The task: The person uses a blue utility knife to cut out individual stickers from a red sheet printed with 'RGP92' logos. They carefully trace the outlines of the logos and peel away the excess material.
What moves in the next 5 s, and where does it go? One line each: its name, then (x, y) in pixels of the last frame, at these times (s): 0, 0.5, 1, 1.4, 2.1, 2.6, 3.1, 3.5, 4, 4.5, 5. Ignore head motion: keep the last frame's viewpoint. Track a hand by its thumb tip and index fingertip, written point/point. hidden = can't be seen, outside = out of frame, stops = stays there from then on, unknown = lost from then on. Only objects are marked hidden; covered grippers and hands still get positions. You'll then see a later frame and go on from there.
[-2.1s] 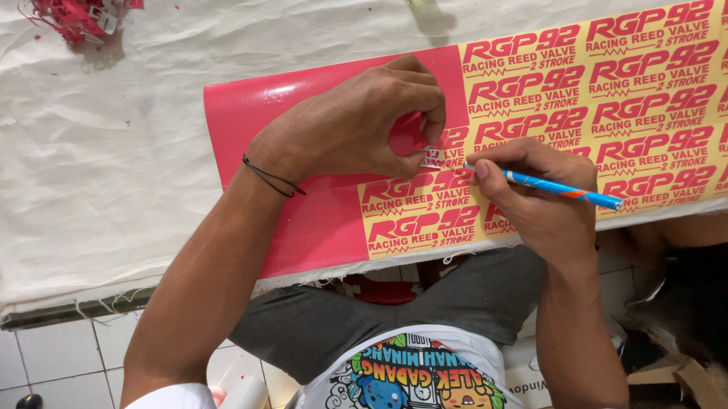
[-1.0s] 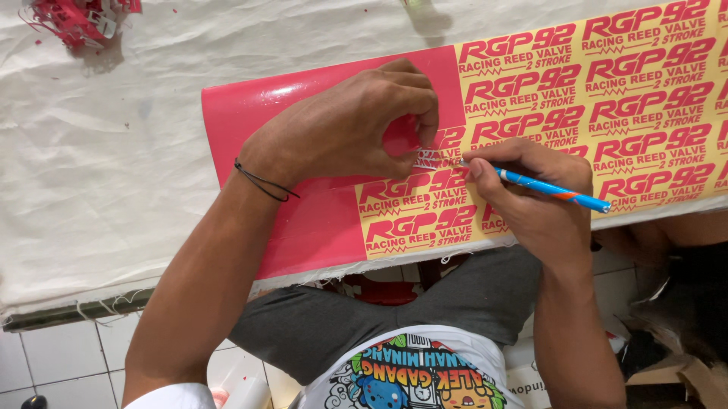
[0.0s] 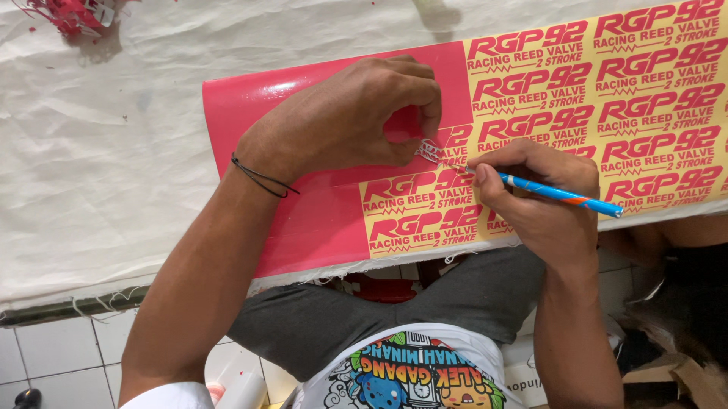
left hand: (404, 139)/(419, 139) (407, 142)/(419, 138) (409, 144)/(422, 137) (404, 147)/(419, 140) (407, 149)/(419, 140) (407, 149)/(419, 140) (413, 152)/(422, 138) (409, 151)/(419, 142) (419, 145)/(424, 140) (417, 148)/(422, 146) (410, 152)/(419, 144)

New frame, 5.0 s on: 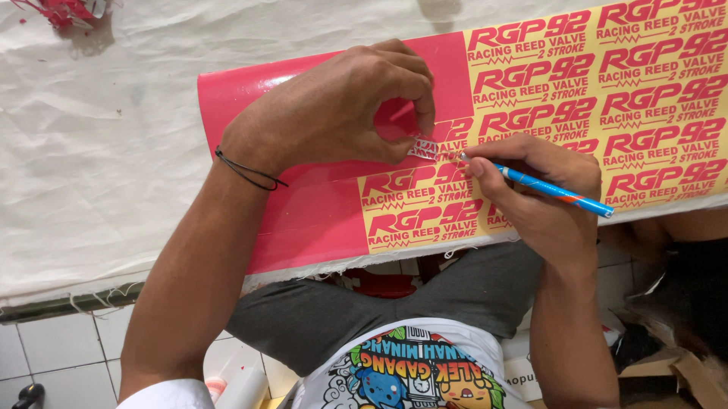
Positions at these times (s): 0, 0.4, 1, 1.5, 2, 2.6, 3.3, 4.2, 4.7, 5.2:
red and white vinyl scrap strip: (423, 148) (422, 150) (421, 145) (420, 148) (419, 146) (419, 151) (421, 153) (422, 155) (420, 157) (412, 133)
left hand: (410, 146)/(419, 137) (408, 155)/(417, 139) (398, 139)/(415, 134) (404, 141)/(419, 132) (403, 142)/(417, 133) (401, 155)/(412, 140) (403, 151)/(413, 138) (407, 150)/(416, 145) (420, 148)/(396, 155) (433, 145)/(398, 153)
right hand: (472, 159)/(470, 155) (470, 158)/(469, 152) (473, 163)/(474, 165) (468, 167)/(469, 165) (467, 166)/(468, 168) (469, 165)/(469, 165) (479, 151)/(480, 142) (468, 162)/(467, 141) (478, 161)/(475, 161) (471, 166)/(471, 170)

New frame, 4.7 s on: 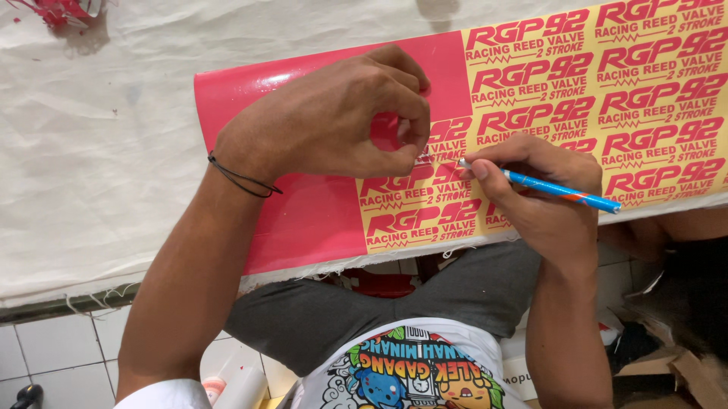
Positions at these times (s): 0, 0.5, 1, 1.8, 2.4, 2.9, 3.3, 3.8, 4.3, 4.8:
red and white vinyl scrap strip: (419, 157) (410, 133) (414, 148) (412, 151) (411, 145) (410, 149) hidden hidden hidden hidden
left hand: (418, 148)/(394, 155) (432, 145)/(397, 152) (416, 155)/(400, 148) (412, 160)/(401, 151) (429, 152)/(406, 143) (438, 144)/(403, 147) (445, 143)/(402, 147) (426, 150)/(402, 149) stops

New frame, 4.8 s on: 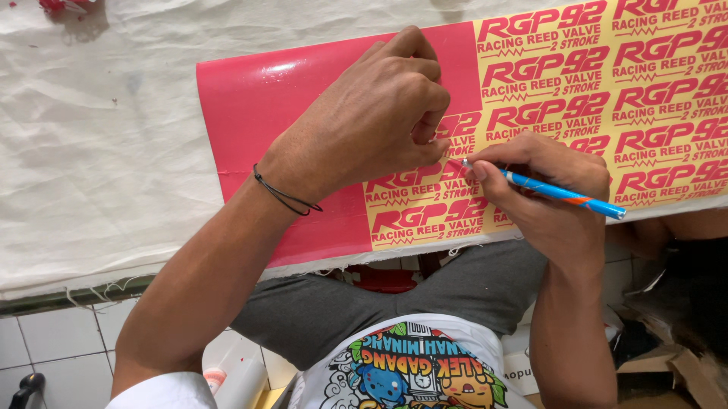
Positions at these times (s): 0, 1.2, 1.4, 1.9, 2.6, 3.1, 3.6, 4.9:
blue utility knife: (537, 185) (539, 187) (537, 188) (528, 188) (530, 187) (540, 194) (538, 197) (513, 193)
left hand: (439, 146)/(409, 142) (451, 139)/(406, 138) (455, 144)/(406, 142) (415, 145)/(405, 146) (408, 147)/(409, 139) (406, 132)/(419, 138) (410, 135)/(415, 137) (398, 133)/(418, 137)
right hand: (474, 160)/(474, 167) (476, 165)/(480, 162) (477, 164)/(476, 162) (466, 169)/(466, 166) (472, 166)/(473, 164) (472, 162)/(482, 166) (476, 156)/(476, 156) (450, 165)/(449, 165)

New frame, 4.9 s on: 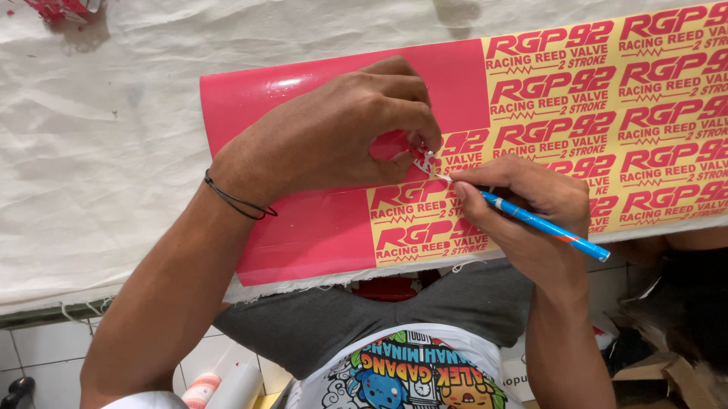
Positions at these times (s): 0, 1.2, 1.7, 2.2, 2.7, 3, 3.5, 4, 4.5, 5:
blue utility knife: (521, 214) (516, 213) (517, 212) (511, 209) (514, 210) (519, 212) (517, 216) (509, 212) stops
red and white vinyl scrap strip: (422, 160) (416, 161) (416, 162) (415, 163) (414, 165) (415, 165) (414, 165) (412, 166) stops
left hand: (406, 152)/(426, 156) (396, 161)/(416, 160) (395, 163)/(415, 162) (389, 165)/(413, 161) (392, 172)/(404, 165) (397, 172)/(400, 163) (402, 171)/(394, 166) (401, 171)/(393, 167) (399, 171)/(392, 167) (394, 175)/(386, 168)
right hand: (457, 183)/(456, 183) (454, 184)/(453, 176) (452, 182)/(454, 174) (451, 182)/(452, 169) (452, 180)/(457, 169) (466, 178)/(467, 170) (462, 181)/(465, 182) (453, 187)/(453, 177) stops

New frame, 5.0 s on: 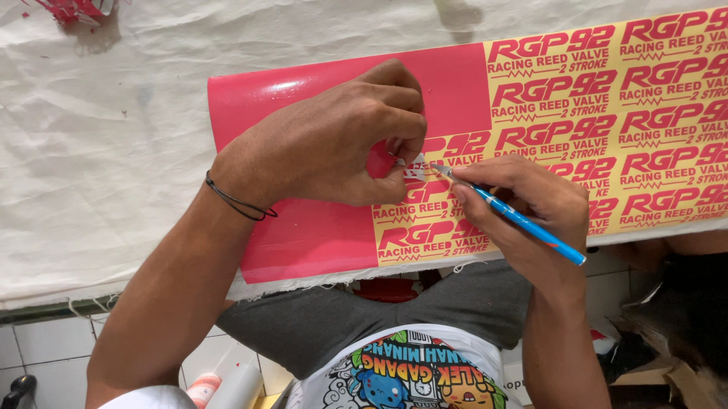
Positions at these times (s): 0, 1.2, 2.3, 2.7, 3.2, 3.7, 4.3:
blue utility knife: (508, 212) (505, 214) (550, 206) (510, 196) (510, 194) (505, 194) (512, 210)
red and white vinyl scrap strip: (412, 168) (407, 164) (400, 161) (396, 162) (398, 163) (395, 170) (395, 176)
left hand: (397, 175)/(390, 168) (403, 170)/(387, 161) (401, 178)/(385, 162) (394, 177)/(380, 160) (397, 177)/(381, 161) (418, 187)/(376, 174) (420, 146)/(350, 162)
right hand: (455, 185)/(454, 175) (452, 191)/(454, 183) (502, 158)/(505, 150) (455, 160)/(455, 164) (456, 158)/(455, 161) (446, 163)/(448, 163) (450, 178)/(452, 176)

